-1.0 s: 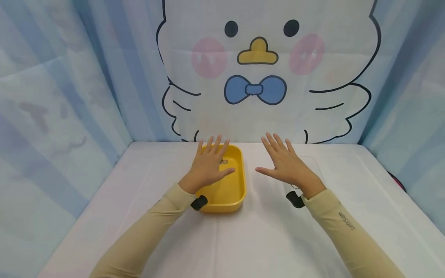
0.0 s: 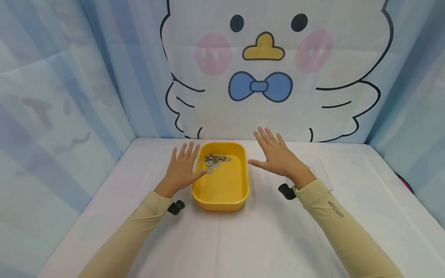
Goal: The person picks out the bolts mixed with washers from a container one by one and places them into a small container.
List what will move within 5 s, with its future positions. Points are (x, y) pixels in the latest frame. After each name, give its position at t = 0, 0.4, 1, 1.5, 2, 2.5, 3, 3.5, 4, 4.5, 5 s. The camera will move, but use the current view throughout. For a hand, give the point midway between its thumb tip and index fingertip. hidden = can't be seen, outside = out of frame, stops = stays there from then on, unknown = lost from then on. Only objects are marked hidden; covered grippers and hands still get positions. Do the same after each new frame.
left hand: (205, 157) (199, 159) (196, 162) (198, 167) (198, 168) (198, 168) (197, 170) stops

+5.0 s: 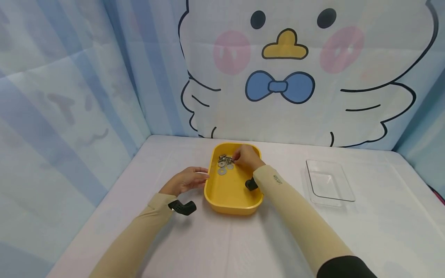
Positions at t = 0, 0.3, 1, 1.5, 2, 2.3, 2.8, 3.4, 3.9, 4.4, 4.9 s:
small silver metal bolt: hidden hidden (233, 162) (230, 157) (226, 157) (224, 155) (224, 153) (235, 155) (247, 160) (257, 166) (268, 170)
right hand: (235, 161) (236, 162) (235, 162) (232, 159) (227, 158) (225, 155) (226, 154) (237, 156) (248, 161) (259, 167) (269, 171)

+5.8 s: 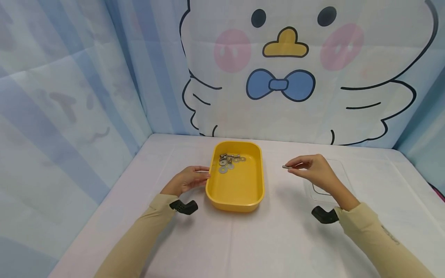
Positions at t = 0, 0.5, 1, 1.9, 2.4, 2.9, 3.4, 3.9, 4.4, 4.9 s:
small silver metal bolt: (286, 167) (295, 167) (307, 166) (322, 170) (321, 175) (322, 177) (314, 180) stops
right hand: (287, 168) (296, 168) (308, 167) (322, 170) (322, 175) (322, 176) (327, 173) (324, 169) (323, 168) (322, 161)

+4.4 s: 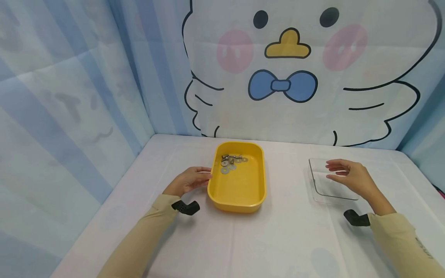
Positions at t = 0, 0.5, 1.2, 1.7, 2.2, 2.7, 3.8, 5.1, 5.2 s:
right hand: (326, 169) (325, 162) (308, 148) (288, 144) (269, 144) (252, 145) (232, 153) (234, 162) (233, 163)

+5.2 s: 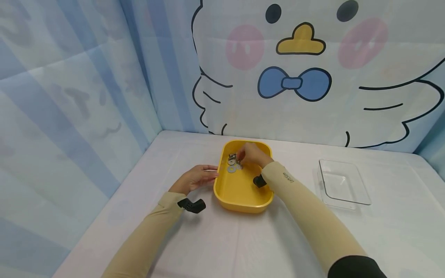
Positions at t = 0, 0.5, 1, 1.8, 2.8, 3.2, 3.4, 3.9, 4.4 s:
short thick silver hex bolt: (238, 161) (237, 163) (235, 163) (233, 160) (235, 155) (235, 152) (234, 151) (239, 147) (255, 147)
right hand: (241, 162) (237, 164) (235, 166) (234, 161) (236, 151) (235, 148) (234, 147) (239, 144) (256, 144)

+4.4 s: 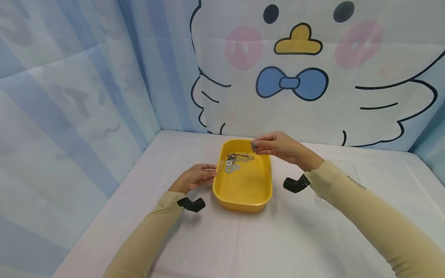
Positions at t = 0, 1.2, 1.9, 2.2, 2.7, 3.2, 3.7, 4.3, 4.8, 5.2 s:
short thick silver hex bolt: (254, 146) (305, 152) (331, 158) (336, 163) (341, 169) (344, 171) (345, 171) (329, 183) stops
right hand: (255, 143) (304, 150) (331, 155) (338, 160) (341, 166) (343, 167) (345, 168) (346, 166) (343, 159) (327, 149)

